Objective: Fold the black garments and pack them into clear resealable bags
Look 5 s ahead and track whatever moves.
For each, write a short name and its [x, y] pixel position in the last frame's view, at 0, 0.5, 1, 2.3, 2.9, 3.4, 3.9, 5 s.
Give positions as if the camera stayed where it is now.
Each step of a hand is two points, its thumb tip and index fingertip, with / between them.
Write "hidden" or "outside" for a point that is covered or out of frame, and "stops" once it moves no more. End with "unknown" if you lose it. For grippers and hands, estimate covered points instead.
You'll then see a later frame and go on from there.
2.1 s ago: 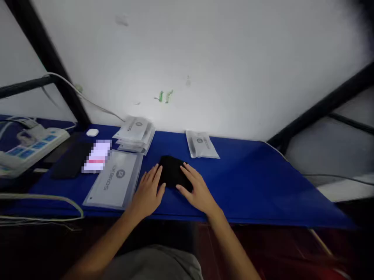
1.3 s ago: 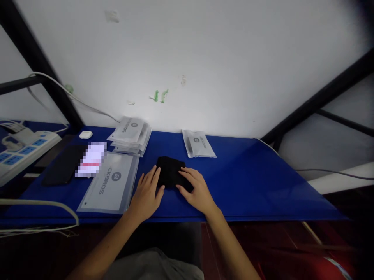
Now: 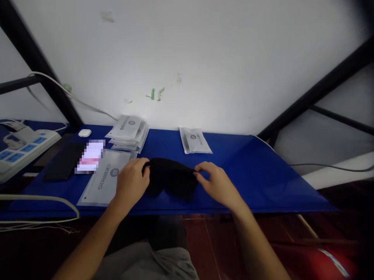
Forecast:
left hand: [145, 166]/[149, 162] [159, 181]/[160, 168] [152, 162]/[154, 155] [156, 160]/[155, 160] [144, 184]/[149, 183] [143, 162]/[146, 160] [167, 173]/[167, 168] [169, 194]/[164, 171]
right hand: [198, 172]/[195, 173] [188, 173]/[186, 165] [199, 167]/[198, 161] [203, 172]/[205, 171] [209, 183]/[202, 181] [220, 164]/[218, 171] [195, 161]/[193, 163] [179, 181]/[185, 164]

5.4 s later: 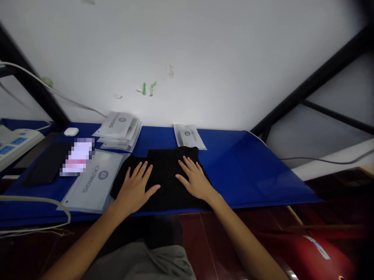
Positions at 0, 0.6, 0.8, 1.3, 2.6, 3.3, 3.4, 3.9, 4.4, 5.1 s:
black garment: [162, 179] [162, 178] [160, 175] [159, 175] [159, 175] [157, 175] [157, 175] [162, 179] [158, 171] [158, 173]
left hand: [158, 185]/[152, 166] [154, 181]/[148, 165] [151, 178]/[146, 163] [148, 197]/[151, 185] [152, 196]/[156, 181] [144, 195]/[149, 179] [138, 192]/[148, 180] [133, 190]/[144, 185] [154, 188]/[154, 170] [146, 186]/[146, 170]
right hand: [176, 175]/[178, 160] [175, 178]/[175, 162] [173, 174]/[173, 160] [182, 187]/[181, 177] [184, 184]/[181, 174] [185, 193]/[182, 177] [189, 191]/[184, 178] [202, 186]/[193, 183] [173, 186]/[172, 169] [192, 174]/[190, 163]

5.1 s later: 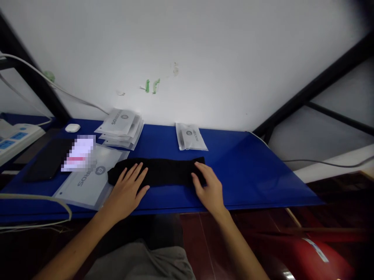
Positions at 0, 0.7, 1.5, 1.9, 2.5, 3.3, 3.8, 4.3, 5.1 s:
black garment: [160, 172] [160, 172] [160, 172] [159, 171] [148, 172] [162, 171] [167, 173] [167, 171] [148, 171]
left hand: [148, 185]/[148, 168] [147, 186]/[147, 169] [146, 186]/[147, 169] [140, 189]/[142, 169] [133, 190]/[136, 172] [133, 191]/[134, 171] [138, 186]/[138, 168] [129, 187]/[130, 167] [115, 183]/[115, 166]
right hand: [195, 173]/[193, 163] [198, 171]/[200, 173] [195, 170]/[199, 163] [191, 162]/[197, 156] [164, 185]/[163, 167] [190, 181]/[180, 167] [188, 169]/[199, 171] [192, 164]/[195, 161] [136, 183]/[140, 167]

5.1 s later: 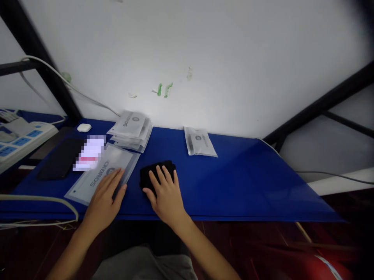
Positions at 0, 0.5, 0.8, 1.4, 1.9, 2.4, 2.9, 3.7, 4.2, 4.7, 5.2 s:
black garment: [157, 176] [173, 178] [175, 177] [181, 177] [187, 177] [187, 177] [207, 178] [214, 179] stops
clear resealable bag with logo: [103, 176] [103, 176] [103, 176] [103, 176] [103, 176] [104, 178] [168, 180] [176, 165] [175, 160] [171, 157] [171, 158]
left hand: [125, 186]/[125, 168] [126, 189]/[129, 177] [127, 188]/[130, 176] [127, 189]/[131, 177] [125, 187]/[124, 175] [118, 189]/[121, 186] [162, 195]/[170, 194] [167, 163]/[172, 164] [165, 162]/[167, 165] [162, 164]/[163, 165] [161, 161]/[163, 162]
right hand: [146, 187]/[150, 171] [186, 190]/[165, 183] [162, 176]/[167, 160] unknown

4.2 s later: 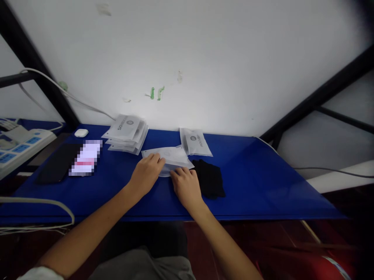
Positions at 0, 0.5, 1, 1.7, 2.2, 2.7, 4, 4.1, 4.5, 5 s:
black garment: [209, 179] [209, 179] [209, 179] [209, 179] [209, 179] [205, 179] [187, 185] [186, 187] [179, 193] [172, 211]
right hand: [173, 175]/[171, 177] [168, 176]/[166, 171] [167, 177]/[165, 173] [167, 179]/[165, 173] [171, 181]/[167, 175] [201, 174]/[204, 165] [178, 197]/[183, 175] [178, 198]/[183, 176] [169, 215]/[175, 180] [183, 221]/[165, 201]

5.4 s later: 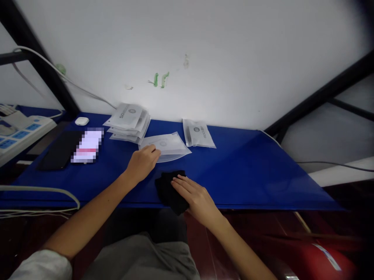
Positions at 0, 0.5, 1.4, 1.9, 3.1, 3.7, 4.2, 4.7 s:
black garment: [174, 191] [174, 171] [163, 164] [162, 156] hidden [166, 150] stops
clear resealable bag with logo: [165, 146] [165, 147] [162, 142] [160, 139] [156, 142] [166, 147] stops
left hand: [159, 154]/[158, 156] [159, 157]/[161, 160] [162, 155]/[164, 158] [149, 155]/[153, 157] [154, 163]/[159, 162] [148, 161]/[154, 160] [145, 165]/[153, 159] [144, 165]/[151, 163]
right hand: [184, 193]/[168, 182] [183, 176]/[173, 169] [166, 162]/[160, 158] [173, 160]/[163, 144] unknown

